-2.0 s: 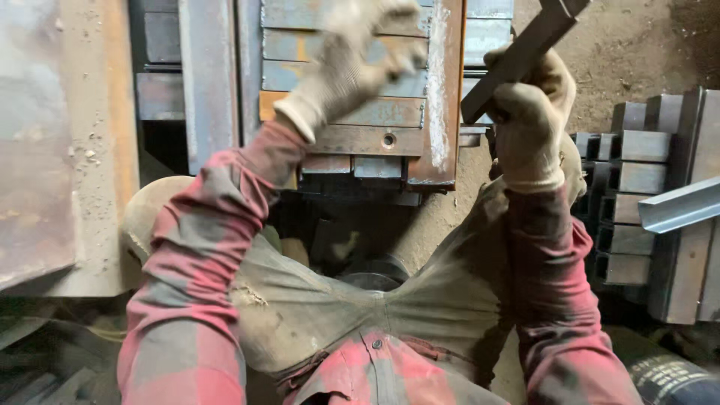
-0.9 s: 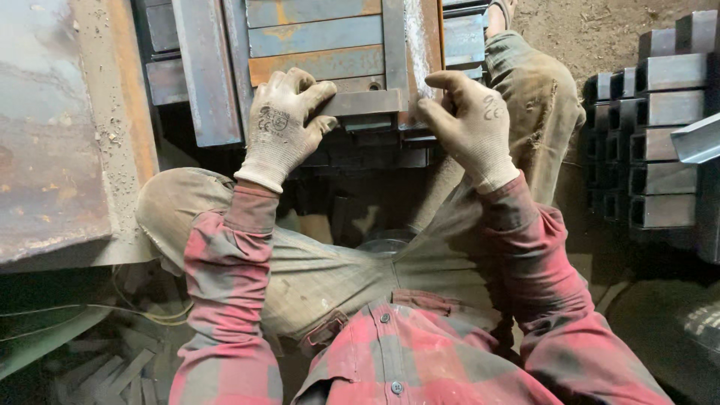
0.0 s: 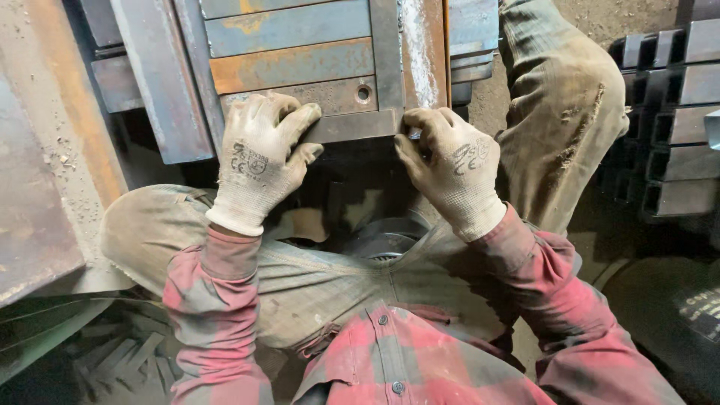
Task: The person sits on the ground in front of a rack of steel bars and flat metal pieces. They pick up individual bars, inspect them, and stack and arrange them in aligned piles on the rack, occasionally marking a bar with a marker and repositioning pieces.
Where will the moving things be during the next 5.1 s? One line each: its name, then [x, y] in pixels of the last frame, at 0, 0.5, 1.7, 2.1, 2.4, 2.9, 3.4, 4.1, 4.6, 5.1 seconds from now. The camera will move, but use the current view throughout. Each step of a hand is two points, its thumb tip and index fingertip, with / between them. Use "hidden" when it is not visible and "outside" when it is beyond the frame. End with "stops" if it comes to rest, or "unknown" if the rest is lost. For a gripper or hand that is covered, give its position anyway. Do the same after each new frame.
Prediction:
steel try square: [386, 99] [389, 102] [389, 86] [393, 88] [390, 83] [394, 86] [391, 94] stops
blue-grey steel angle bar: hidden hidden hidden hidden hidden outside [462, 76] [429, 106] [430, 100] [434, 99]
left hand: [318, 152]/[315, 113] [322, 156]/[318, 117] [345, 143]/[356, 119] [346, 148]/[365, 115] [351, 146]/[370, 105] [354, 142]/[365, 104] stops
right hand: [397, 138]/[408, 120] [401, 141]/[410, 104] unknown

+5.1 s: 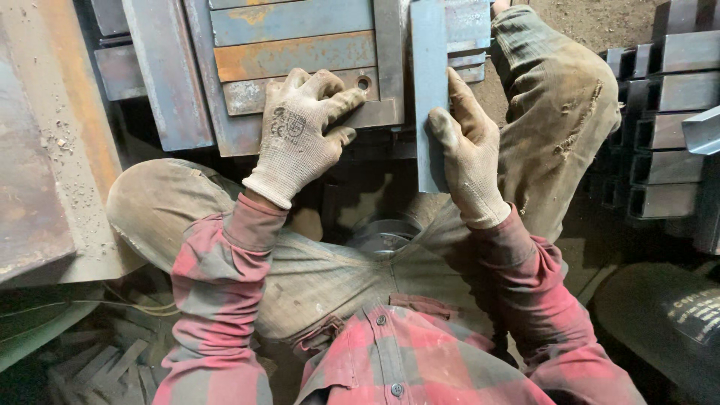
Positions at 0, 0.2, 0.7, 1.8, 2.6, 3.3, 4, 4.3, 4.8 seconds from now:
blue-grey steel angle bar: [430, 94] [424, 95] [424, 100] [427, 88] [420, 91] [423, 61] [421, 59] [422, 56] [425, 14]
left hand: [353, 135]/[362, 96] [353, 137]/[362, 98] [255, 63]/[201, 27] [242, 68]/[200, 40] [216, 80]/[202, 46] [184, 15]/outside [198, 15]/[197, 6] [200, 16]/[195, 4] outside
right hand: [433, 112]/[444, 68] [430, 113]/[440, 69] [431, 118]/[439, 76] [429, 105]/[437, 62] [424, 110]/[435, 66] [428, 82]/[436, 36] [426, 75]/[432, 30] [428, 74]/[436, 29] [431, 31]/outside

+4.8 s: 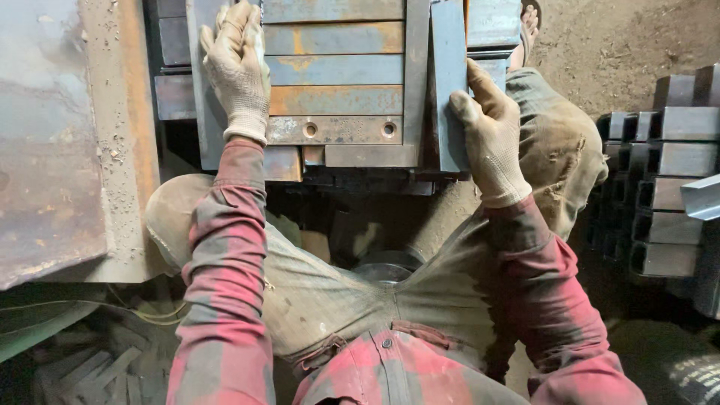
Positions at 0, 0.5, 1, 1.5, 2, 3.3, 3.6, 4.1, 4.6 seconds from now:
steel try square: [413, 118] [413, 118] [413, 118] [413, 118] [413, 118] [411, 124] [371, 128] [377, 134] [379, 138]
blue-grey steel angle bar: [450, 79] [446, 82] [446, 84] [450, 72] [449, 69] [469, 100] stops
left hand: [250, 20]/outside [249, 29]/[255, 21] [246, 32]/[248, 15] [274, 27]/[259, 29] [376, 62]/[352, 10] [361, 163]/[359, 136] [323, 165]/[326, 138] [329, 170]/[332, 142] [334, 173]/[330, 148]
right hand: [454, 93]/[458, 55] [454, 100]/[462, 61] [456, 102]/[461, 64] [457, 86]/[472, 39] [455, 66]/[474, 31] [530, 97]/[536, 53] [532, 83]/[532, 45] [516, 99]/[502, 86] [508, 106]/[499, 84]

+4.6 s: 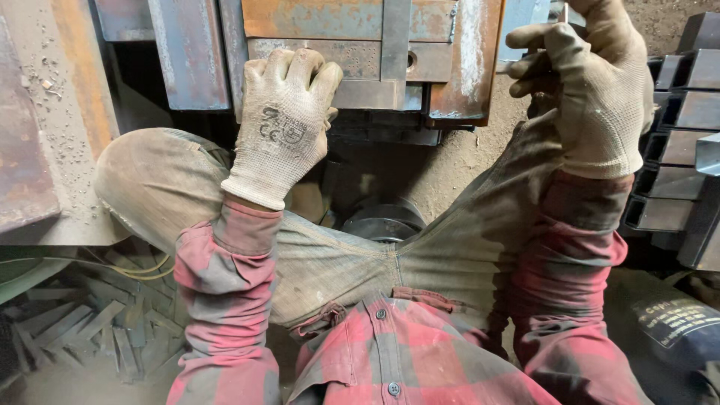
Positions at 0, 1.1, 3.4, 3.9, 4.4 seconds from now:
steel try square: [393, 70] [392, 75] [422, 71] stops
left hand: [334, 114]/[331, 81] [331, 118]/[331, 83] [422, 19]/outside unknown
right hand: [567, 27]/outside [559, 23]/[543, 26] [436, 41]/[422, 45] unknown

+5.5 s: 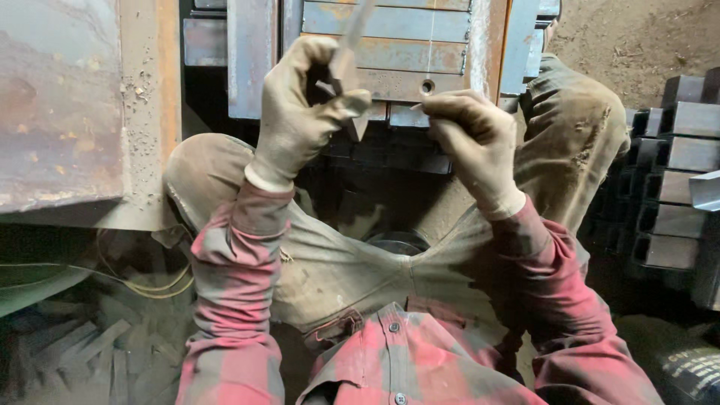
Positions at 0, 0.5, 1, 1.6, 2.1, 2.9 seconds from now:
steel try square: [347, 70] [320, 79] [335, 89] [338, 92] [339, 94] [342, 99]
small white chalk marker: [417, 107] hidden hidden hidden [440, 103] [446, 105]
left hand: [370, 92]/[347, 67] [348, 112]/[329, 87] [364, 132]/[316, 117] [364, 134]/[316, 121] [361, 135]/[316, 104] [356, 139]/[335, 106]
right hand: [431, 123]/[428, 101] [391, 143]/[397, 103] [405, 140]/[410, 104] [450, 107]/[471, 120] [429, 126]/[418, 112] [423, 143]/[420, 109]

